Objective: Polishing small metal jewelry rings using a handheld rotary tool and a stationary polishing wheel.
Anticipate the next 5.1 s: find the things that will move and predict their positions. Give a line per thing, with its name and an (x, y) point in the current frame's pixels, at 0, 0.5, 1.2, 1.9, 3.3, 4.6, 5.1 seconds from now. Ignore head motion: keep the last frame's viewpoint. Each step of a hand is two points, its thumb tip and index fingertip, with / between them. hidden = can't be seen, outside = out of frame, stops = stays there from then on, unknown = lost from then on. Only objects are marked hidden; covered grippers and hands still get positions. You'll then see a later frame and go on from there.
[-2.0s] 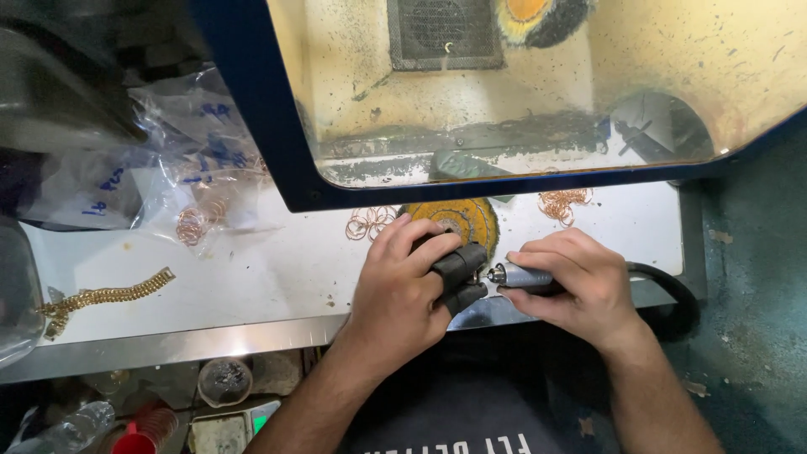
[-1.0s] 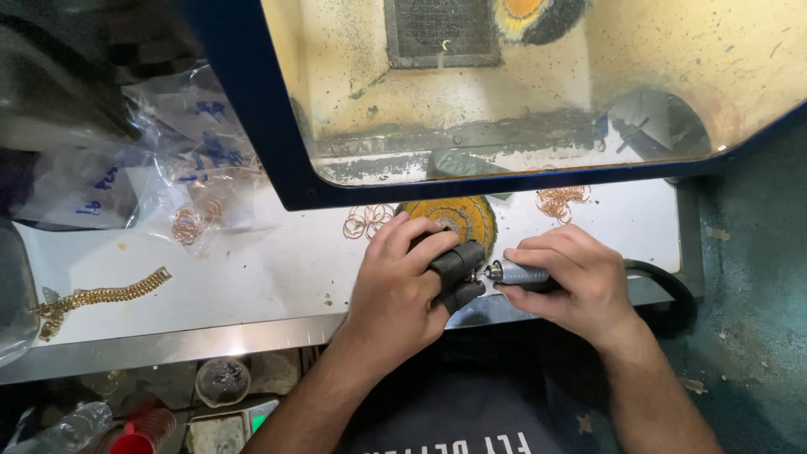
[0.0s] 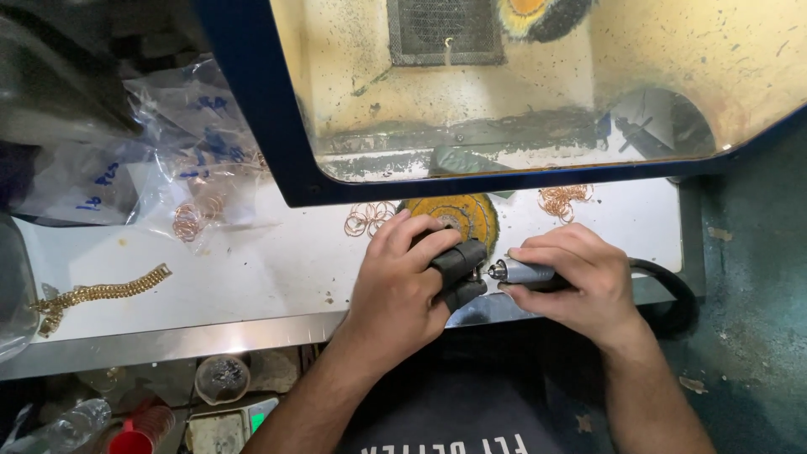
grey handheld rotary tool: (525, 271) (526, 268) (522, 268) (597, 246) (662, 234) (529, 253) (494, 254)
small metal ring: hidden hidden hidden hidden hidden (487, 254) (465, 264)
left hand: (455, 276)/(455, 269) (464, 278)/(453, 271) (450, 276)/(452, 272) (475, 287)/(453, 263) (378, 316)/(357, 272) (389, 299)/(376, 261) (439, 312)/(429, 283)
right hand: (502, 276)/(510, 252) (503, 270)/(512, 248) (499, 274)/(510, 251) (572, 244)/(602, 231) (623, 231)/(663, 213) (496, 263)/(505, 229) (480, 263)/(474, 222)

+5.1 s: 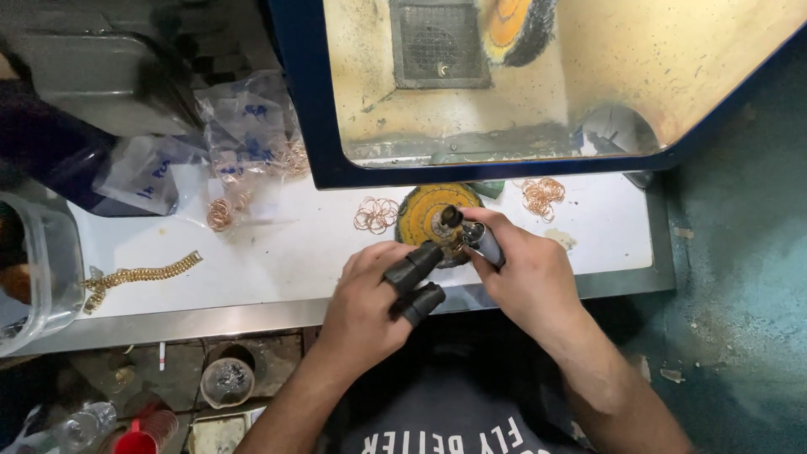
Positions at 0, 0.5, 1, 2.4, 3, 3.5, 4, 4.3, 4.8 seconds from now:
grey handheld rotary tool: (484, 243) (487, 235) (491, 239) (588, 215) (501, 236) (520, 227) (511, 233) (514, 249) (502, 240)
left hand: (437, 291)/(427, 266) (456, 283)/(446, 259) (446, 284)/(444, 275) (439, 274)/(440, 270) (445, 273)/(438, 265) (447, 270)/(438, 267) (442, 271)/(437, 266) (443, 268)/(436, 265) (431, 269)/(434, 268)
right hand: (472, 252)/(466, 215) (469, 253)/(471, 199) (465, 259)/(469, 199) (556, 225)/(587, 188) (478, 246)/(488, 209) (485, 244)/(506, 202) (482, 242)/(494, 208) (483, 259)/(488, 229) (468, 254)/(483, 226)

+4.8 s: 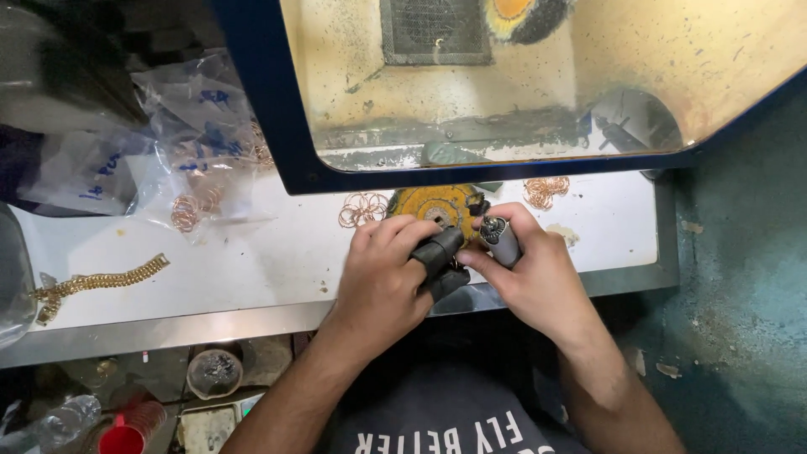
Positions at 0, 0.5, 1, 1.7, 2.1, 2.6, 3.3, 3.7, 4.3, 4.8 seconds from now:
grey handheld rotary tool: (501, 241) (502, 245) (500, 246) (500, 247) (493, 259) (496, 250) (508, 229) (511, 230) (517, 228) (505, 227)
right hand: (464, 255)/(480, 225) (469, 258)/(479, 222) (468, 257)/(481, 227) (465, 256)/(483, 226) (466, 277)/(474, 245) (473, 267)/(479, 234) (463, 258)/(487, 214) (464, 260)/(489, 215) (468, 255)/(497, 213) (458, 256)/(486, 211)

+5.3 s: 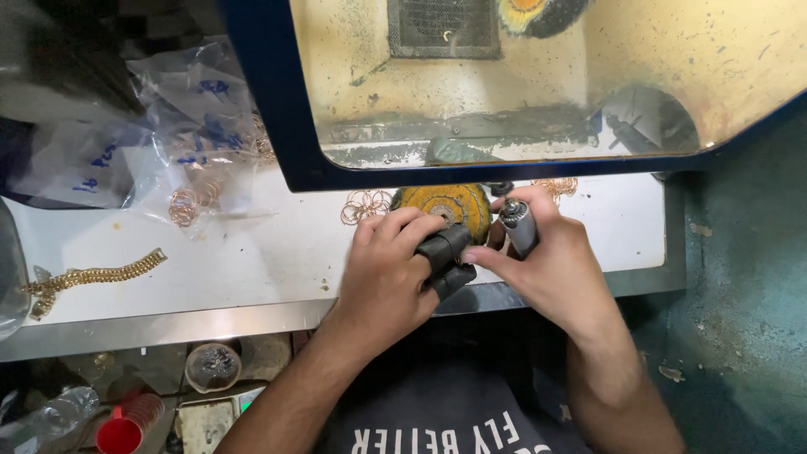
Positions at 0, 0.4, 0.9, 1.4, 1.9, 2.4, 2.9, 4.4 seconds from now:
grey handheld rotary tool: (518, 226) (524, 224) (549, 217) (546, 219) (521, 261) stops
left hand: (437, 269)/(433, 265) (450, 269)/(436, 262) (468, 269)/(446, 254) (456, 265)/(445, 257) (440, 265)/(441, 260) (435, 266)/(442, 261) (434, 267)/(441, 263) (430, 271)/(439, 266)
right hand: (466, 256)/(498, 210) (472, 249)/(527, 190) (526, 221)/(560, 193) (515, 223)/(552, 195) (495, 267)/(511, 240) (485, 269)/(500, 241) stops

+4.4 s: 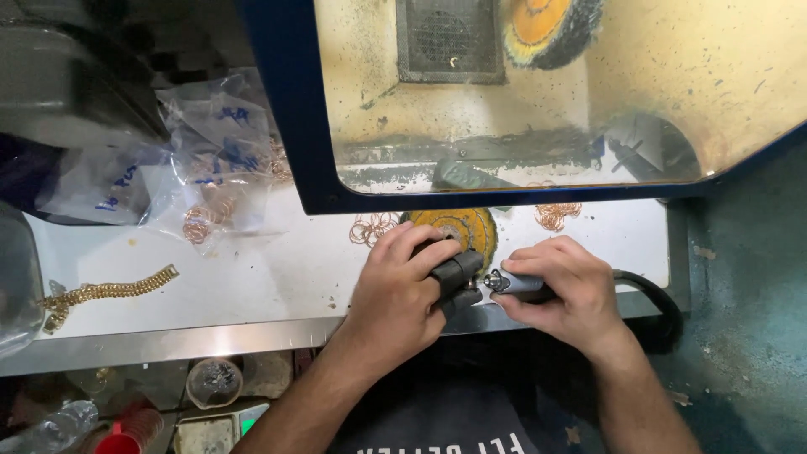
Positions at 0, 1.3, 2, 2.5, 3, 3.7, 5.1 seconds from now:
left hand: (435, 292)/(444, 286) (439, 291)/(445, 289) (450, 289)/(448, 286) (444, 290)/(448, 287) (458, 287)/(453, 281) (454, 288)/(454, 281) (442, 288)/(456, 281)

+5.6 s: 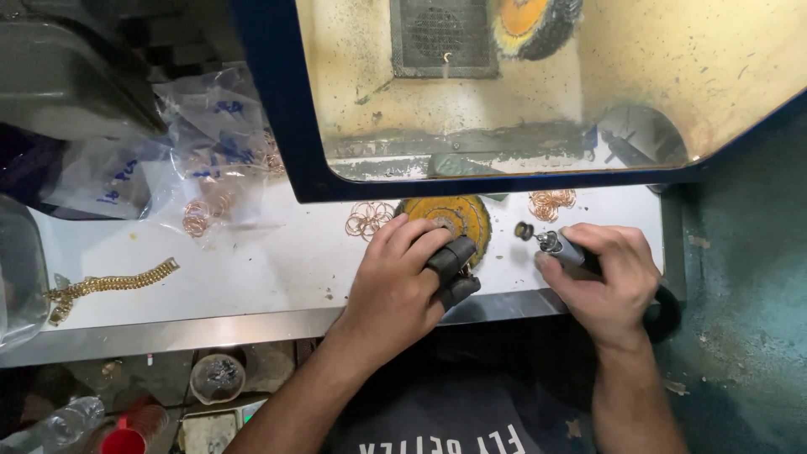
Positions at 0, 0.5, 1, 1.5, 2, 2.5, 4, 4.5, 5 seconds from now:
grey handheld rotary tool: (565, 250) (564, 250) (579, 264) (350, 346) (341, 354) (324, 369) (345, 349) (344, 357) (340, 356)
clear plastic bag of rings: (236, 127) (236, 127) (236, 127) (236, 127) (236, 127) (236, 127) outside outside outside
left hand: (461, 285)/(451, 261) (403, 260)/(367, 223) (362, 255)/(336, 217) (341, 304)/(318, 289) (339, 353)/(343, 322) (293, 368)/(275, 357) (346, 357)/(347, 340) (344, 370)/(342, 346) (342, 370)/(337, 348)
right hand: (540, 250)/(570, 235) (541, 247)/(570, 234) (556, 266)/(588, 250) (346, 361)/(348, 332) (401, 404)/(393, 395) (310, 195)/(282, 147) (78, 372)/(33, 358) outside outside

